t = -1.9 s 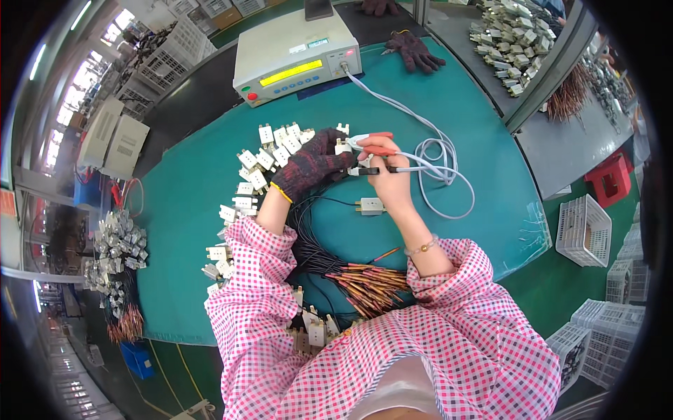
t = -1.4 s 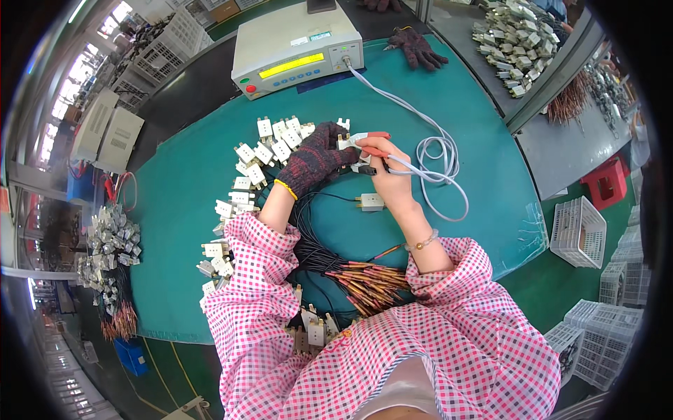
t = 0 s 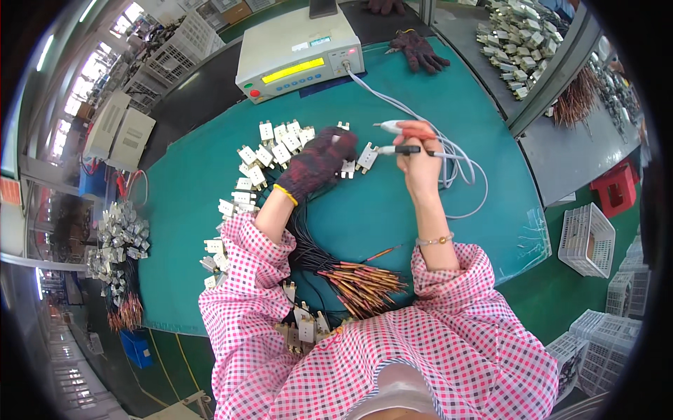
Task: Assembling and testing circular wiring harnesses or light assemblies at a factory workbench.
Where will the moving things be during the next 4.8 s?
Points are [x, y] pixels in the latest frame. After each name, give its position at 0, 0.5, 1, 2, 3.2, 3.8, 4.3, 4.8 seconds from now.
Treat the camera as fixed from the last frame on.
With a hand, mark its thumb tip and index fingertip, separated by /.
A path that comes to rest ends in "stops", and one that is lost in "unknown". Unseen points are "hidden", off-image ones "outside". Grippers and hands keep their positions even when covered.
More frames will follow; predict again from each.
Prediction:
red and black test clips with grey cable: [406, 139] [372, 158] [373, 152] [455, 87] [444, 90] stops
large black wire bundle with white valve blocks and copper tips: [299, 226] [291, 223] [294, 225] [288, 243] [280, 280] [290, 269] [288, 276] [282, 277]
left hand: [351, 141]/[351, 141] [346, 147]/[344, 139] [347, 151]/[345, 142] [290, 224]/[282, 197] [335, 312]/[331, 298] [413, 271]/[408, 257] [323, 292]/[308, 281] [332, 286]/[315, 276]
right hand: [409, 138]/[402, 125] [367, 158]/[358, 145] [368, 151]/[361, 141] [426, 87]/[421, 83] [303, 264]/[300, 262] [313, 262]/[313, 260] [345, 263]/[334, 259] [312, 271]/[323, 263]

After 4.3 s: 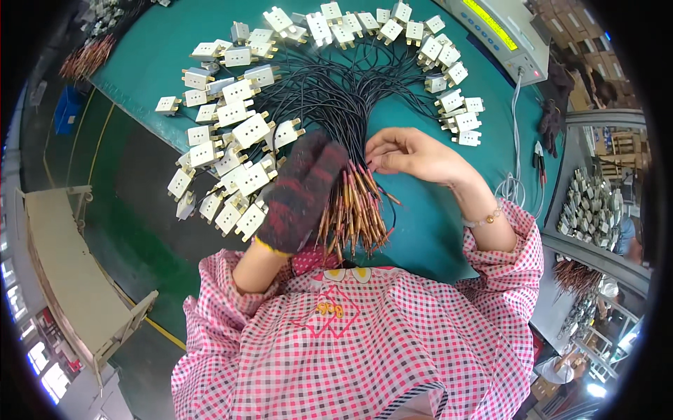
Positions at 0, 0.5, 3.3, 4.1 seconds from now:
large black wire bundle with white valve blocks and copper tips: [339, 110] [328, 108] [256, 134] [291, 379]
left hand: [338, 165]/[325, 140] [342, 169]/[337, 144] [174, 198]/[195, 201] [290, 290]/[310, 310]
right hand: [377, 163]/[364, 151] [344, 136]/[346, 143] [170, 250]/[234, 226] [230, 389]/[253, 402]

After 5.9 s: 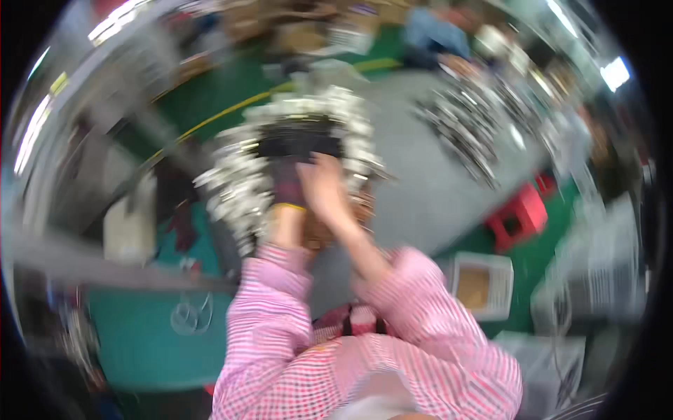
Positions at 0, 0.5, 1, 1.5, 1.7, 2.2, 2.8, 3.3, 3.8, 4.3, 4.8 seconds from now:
large black wire bundle with white valve blocks and copper tips: [298, 152] [199, 332] stops
black wire bundle with silver valve blocks and copper tips: [78, 372] [78, 372] [78, 372] [78, 372] [78, 372] [78, 372] [63, 333] [53, 350] [62, 347] [112, 346] [154, 351]
left hand: [274, 165]/[277, 167] [278, 353]/[275, 371] outside outside [140, 414]/[132, 410] [81, 358]/[75, 355] [77, 347]/[78, 343] [63, 367]/[64, 366] [63, 359]/[65, 358] [119, 368]/[118, 358] [147, 373]/[141, 359]
right hand: [295, 168]/[304, 162] [301, 332]/[294, 354] outside [157, 399]/[160, 406] [120, 375]/[121, 378] [89, 338]/[88, 335] [99, 350]/[100, 348] [146, 374]/[148, 372] [107, 363]/[107, 361] [123, 377]/[122, 375] [155, 382]/[157, 378]

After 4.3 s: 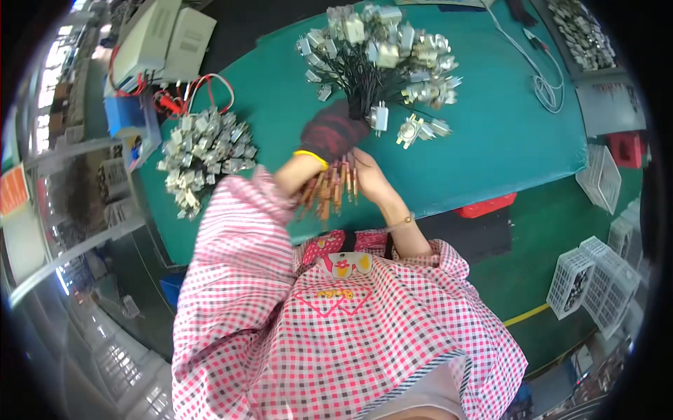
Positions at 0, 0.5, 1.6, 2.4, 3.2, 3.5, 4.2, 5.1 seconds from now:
black wire bundle with silver valve blocks and copper tips: [363, 89] [384, 118] stops
left hand: [363, 137]/[347, 126] [378, 155]/[362, 137] [326, 166]/[319, 154] [315, 164]/[307, 157] [326, 182]/[316, 171] [324, 187]/[309, 177] [325, 182]/[312, 171] [326, 178]/[311, 169]
right hand: [341, 168]/[334, 167] [405, 164]/[415, 152] [412, 179]/[421, 171] [410, 166]/[425, 155] [410, 189]/[417, 171] [413, 187]/[418, 181] [432, 142]/[431, 134] [413, 168]/[420, 166]

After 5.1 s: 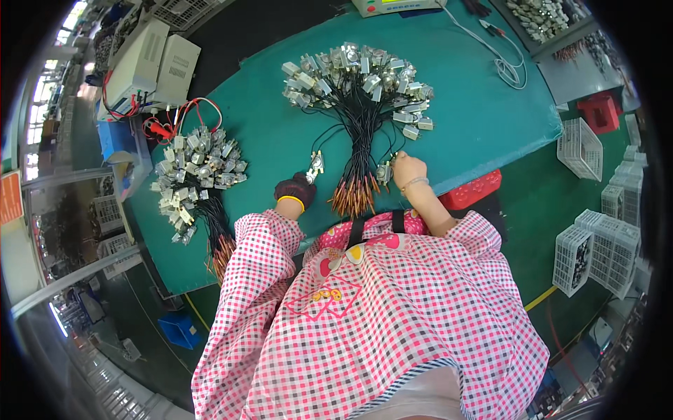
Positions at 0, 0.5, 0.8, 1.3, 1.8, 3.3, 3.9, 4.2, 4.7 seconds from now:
left hand: [314, 186]/[299, 180] [315, 189]/[299, 184] [318, 184]/[302, 179] [319, 181]/[307, 175] [310, 138]/[291, 128] [321, 174]/[311, 166] [324, 172]/[315, 165] [322, 171]/[312, 165] [309, 135]/[298, 120]
right hand: [396, 162]/[403, 159] [400, 165]/[406, 161] [404, 150]/[417, 141] [417, 156]/[417, 147] [411, 166]/[413, 164] [409, 139]/[413, 139] [407, 155]/[408, 152] [407, 154]/[417, 156] [423, 131]/[428, 132]

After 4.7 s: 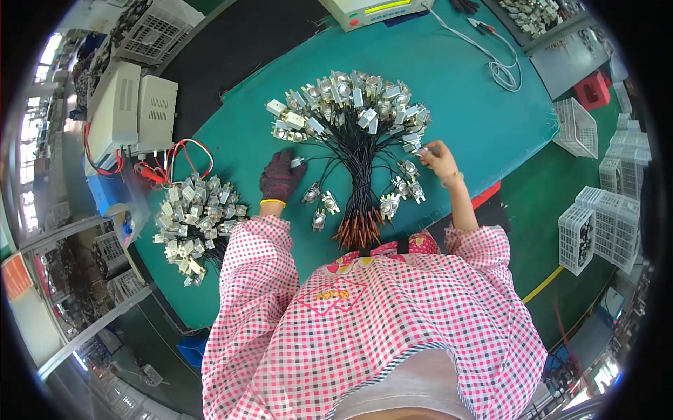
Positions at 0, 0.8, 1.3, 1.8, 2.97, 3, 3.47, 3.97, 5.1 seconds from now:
left hand: [302, 169]/[289, 154] [309, 202]/[300, 199] [307, 201]/[300, 197] [305, 199]/[299, 196] [308, 205]/[298, 197] [309, 205]/[299, 197] [312, 202]/[301, 192] [312, 206]/[302, 192] [316, 210]/[303, 203]
right hand: [419, 150]/[424, 149] [418, 170]/[425, 164] [415, 167]/[424, 164] [410, 148]/[421, 135] [433, 144]/[441, 135] [432, 139]/[439, 129] [432, 147]/[438, 135] [422, 165]/[435, 165] [402, 164]/[412, 161]

